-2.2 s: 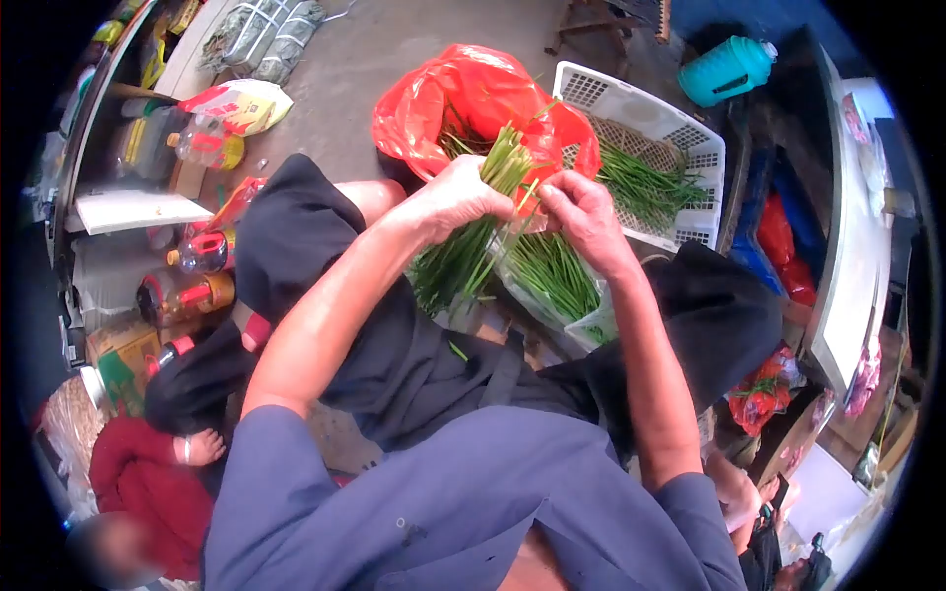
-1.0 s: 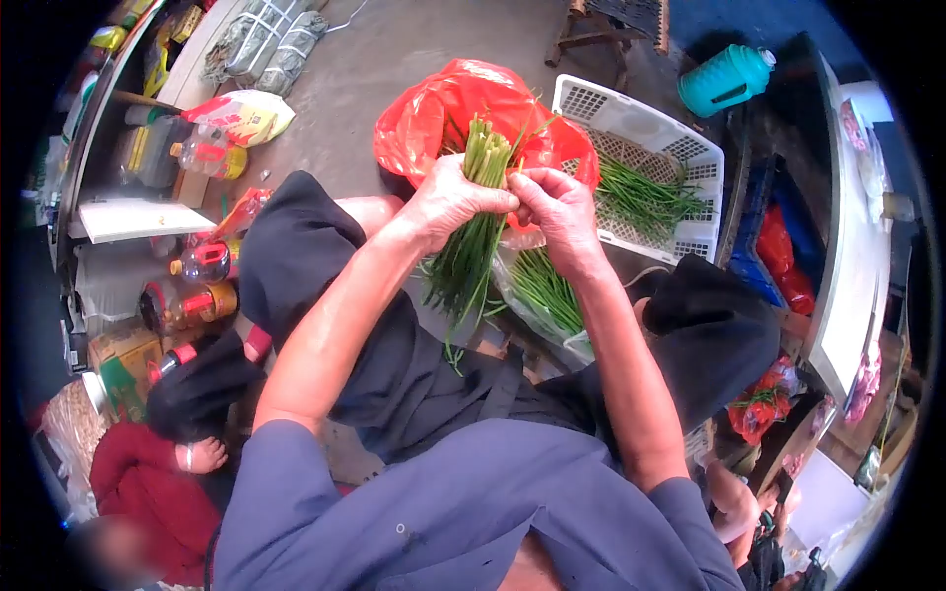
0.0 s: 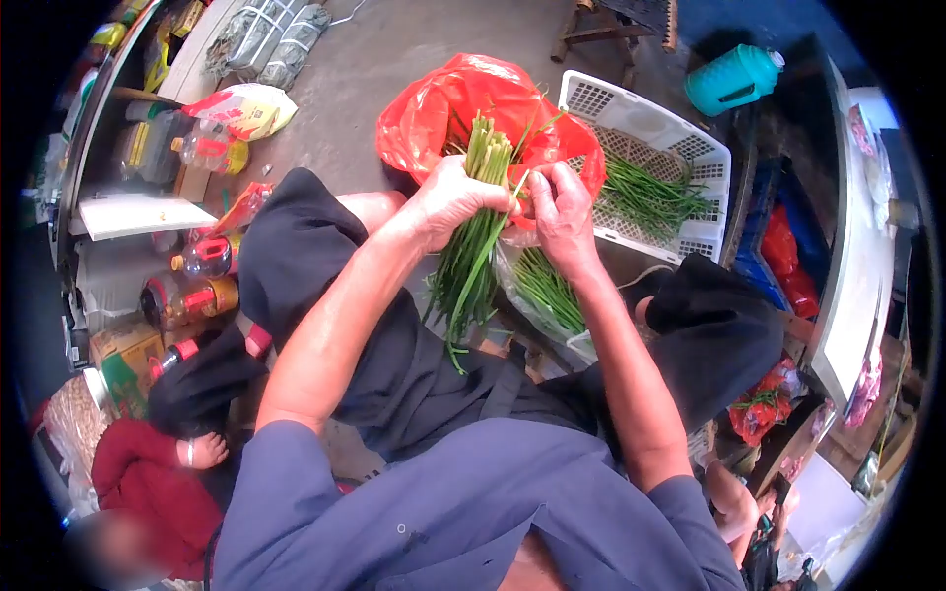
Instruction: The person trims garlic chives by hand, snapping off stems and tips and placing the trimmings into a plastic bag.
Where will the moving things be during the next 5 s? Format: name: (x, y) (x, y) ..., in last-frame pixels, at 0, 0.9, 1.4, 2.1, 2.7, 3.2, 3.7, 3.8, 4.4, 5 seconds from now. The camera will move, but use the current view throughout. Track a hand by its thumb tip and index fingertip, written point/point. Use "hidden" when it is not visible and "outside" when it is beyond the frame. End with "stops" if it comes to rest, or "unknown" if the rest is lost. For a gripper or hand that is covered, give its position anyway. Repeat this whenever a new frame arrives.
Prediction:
bunch of garlic chives: (473, 219) (472, 216) (471, 219) (472, 199) (467, 191) (471, 193) (477, 207) (481, 218) (508, 244) (508, 239)
single garlic chive stalk: hidden hidden hidden hidden hidden (509, 295) (525, 284) (529, 272) (544, 258) (543, 259)
left hand: (513, 200)/(508, 190) (511, 195)/(507, 179) (511, 205)/(506, 190) (494, 163)/(497, 162) (491, 153)/(493, 155) (501, 154)/(501, 153) (518, 173)/(512, 171) (525, 189)/(518, 181) (557, 228)/(554, 209) (555, 222)/(550, 196)
right hand: (534, 179)/(534, 182) (526, 165)/(522, 175) (536, 162)/(536, 172) (536, 262)/(543, 269) (518, 274)/(520, 266) (523, 278)/(524, 267) (545, 247)/(547, 252) (551, 235)/(550, 240) (561, 200)/(553, 215) (593, 204)/(572, 215)

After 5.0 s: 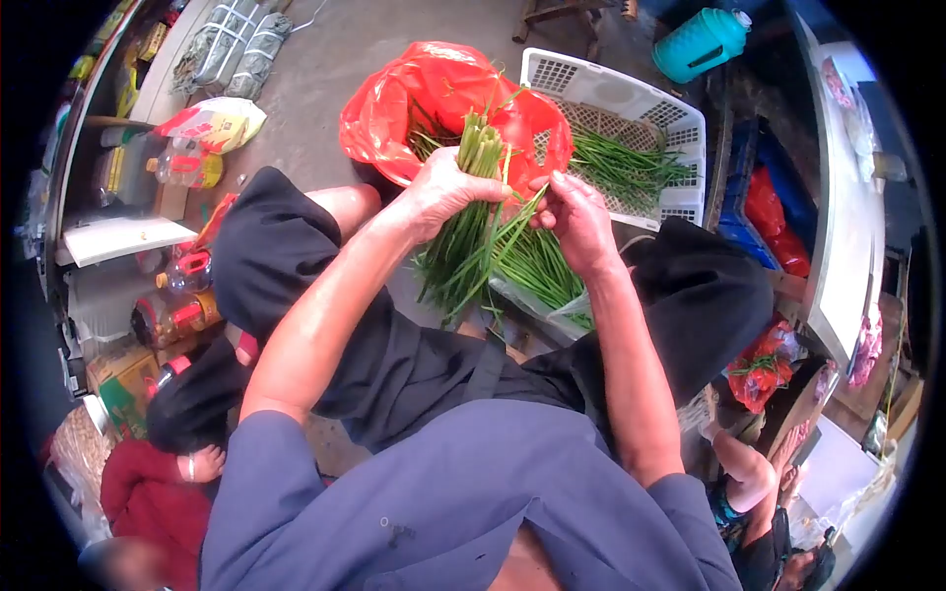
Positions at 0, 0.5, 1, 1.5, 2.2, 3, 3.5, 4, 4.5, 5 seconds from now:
bunch of garlic chives: (469, 216) (468, 221) (469, 224) (470, 224) (469, 223) (463, 225) (458, 224) (444, 220) (443, 217) (444, 212)
single garlic chive stalk: (510, 233) (514, 235) (511, 230) (493, 234) (489, 237) (480, 248) (475, 245) (471, 236) (473, 236) (461, 229)
left hand: (514, 193)/(508, 168) (519, 199)/(515, 177) (518, 204)/(513, 186) (518, 206)/(512, 188) (516, 201)/(513, 180) (508, 219)/(515, 203) (504, 206)/(503, 189) (496, 199)/(495, 181) (488, 195)/(488, 172) (493, 185)/(490, 166)
right hand: (556, 172)/(535, 186) (536, 191)/(530, 196) (534, 180)/(520, 187) (524, 181)/(520, 201) (525, 173)/(515, 183) (509, 188)/(521, 201) (510, 178)/(513, 196) (513, 149)/(507, 166) (496, 122)/(492, 124) (487, 133)/(483, 149)

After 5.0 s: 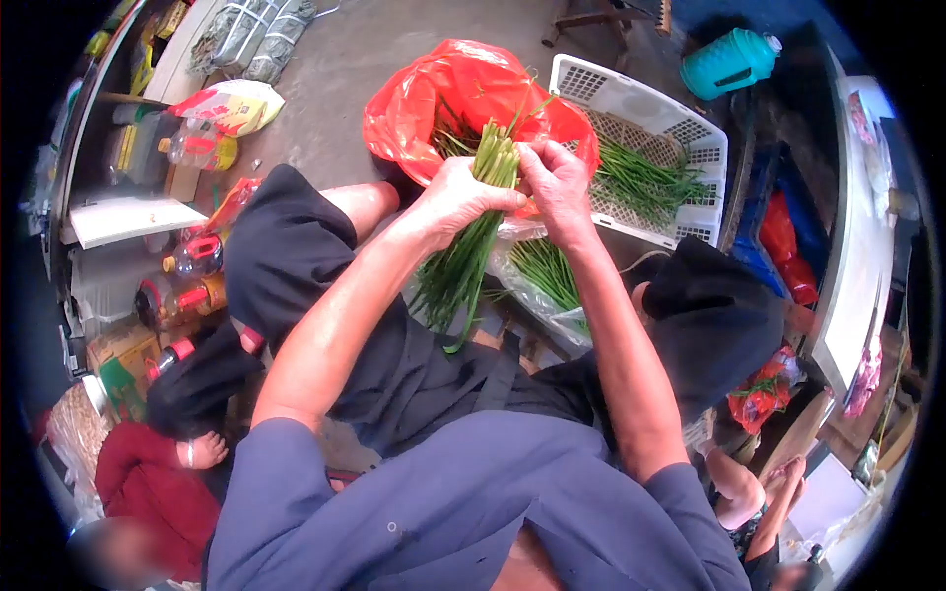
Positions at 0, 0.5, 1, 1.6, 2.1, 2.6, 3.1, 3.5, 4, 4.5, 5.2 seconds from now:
bunch of garlic chives: (471, 222) (469, 225) (469, 220) (471, 221) (469, 219) (477, 244) (491, 245) (496, 244) (491, 220) (488, 212) (487, 225)
single garlic chive stalk: hidden hidden hidden hidden (503, 292) (513, 264) (525, 249) (514, 252) hidden hidden hidden
left hand: (524, 199)/(521, 178) (522, 204)/(520, 185) (528, 198)/(518, 181) (518, 191)/(513, 183) (518, 187)/(511, 181) (529, 231)/(532, 218) (536, 237)/(543, 218) (538, 230)/(545, 218) (537, 197)/(531, 189) (535, 192)/(530, 184) (537, 207)/(536, 192)
right hand: (521, 144)/(514, 158) (526, 153)/(533, 172) (531, 146)/(531, 161) (527, 284)/(533, 279) (519, 291)/(525, 285) (552, 256)/(553, 252) (576, 196)/(568, 204) (545, 206)/(541, 215) (541, 258)/(541, 260) (545, 227)/(549, 224) (576, 215)/(571, 217)

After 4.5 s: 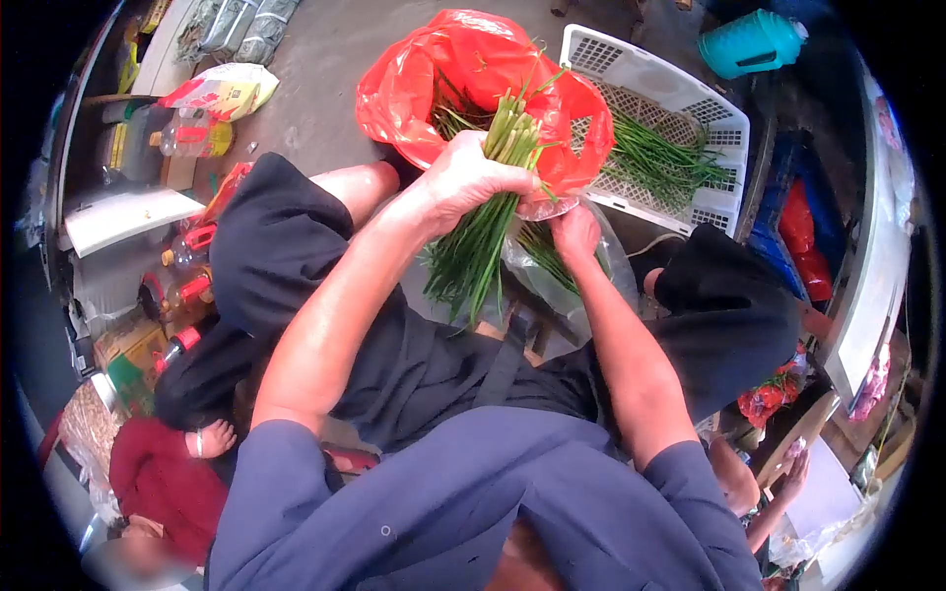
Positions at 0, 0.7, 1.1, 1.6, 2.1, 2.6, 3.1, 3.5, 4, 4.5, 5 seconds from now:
bunch of garlic chives: (486, 204) (487, 217) (497, 233) (493, 226) (492, 220) (493, 213) (494, 201) (491, 211) stops
single garlic chive stalk: hidden (569, 232) (544, 250) (534, 242) (531, 242) (533, 247) (523, 240) (524, 238) (522, 238) (520, 235) (519, 219)
left hand: (540, 182)/(535, 172) (543, 197)/(542, 180) (557, 212)/(555, 191) (549, 203)/(548, 184) (549, 201)/(546, 180) (548, 207)/(548, 188) (540, 199)/(542, 183) (537, 198)/(542, 176) stops
right hand: (554, 208)/(559, 204) (586, 205)/(580, 206) (567, 191)/(560, 192) (558, 193)/(553, 200) (551, 194)/(550, 199) (552, 192)/(550, 198) (544, 194)/(547, 200) (543, 198)/(548, 201) (541, 193)/(545, 197) (540, 196)/(544, 195) (544, 185)/(540, 192)

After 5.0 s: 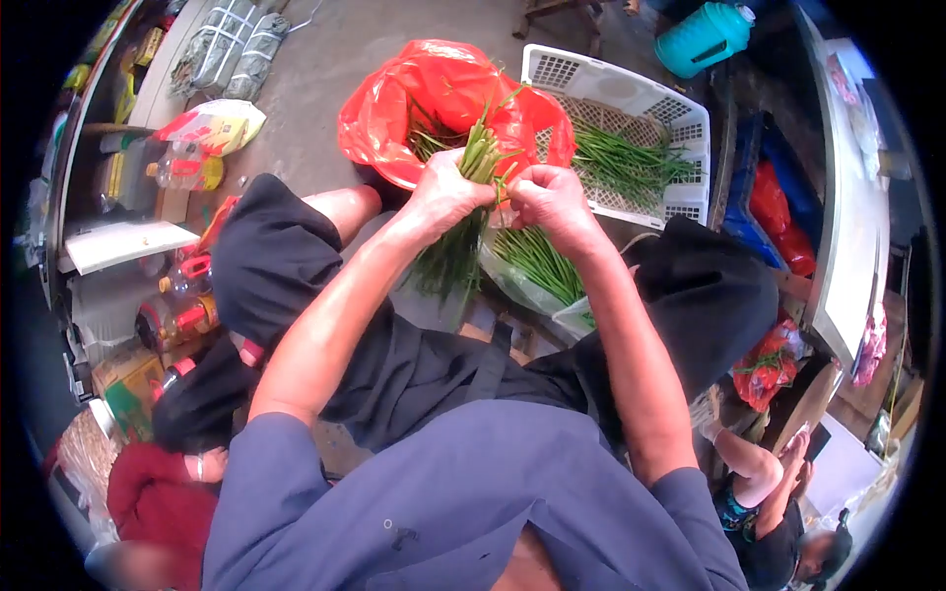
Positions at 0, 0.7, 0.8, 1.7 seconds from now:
bunch of garlic chives: (460, 211) (460, 204) (458, 206) (434, 187)
single garlic chive stalk: (489, 219) (481, 217) (477, 220) (461, 216)
left hand: (503, 192)/(502, 173) (499, 190)/(499, 172) (496, 191)/(496, 172) (465, 158)/(456, 146)
right hand: (509, 186)/(507, 193) (504, 185)/(503, 196) (519, 176)/(518, 188) (475, 149)/(474, 158)

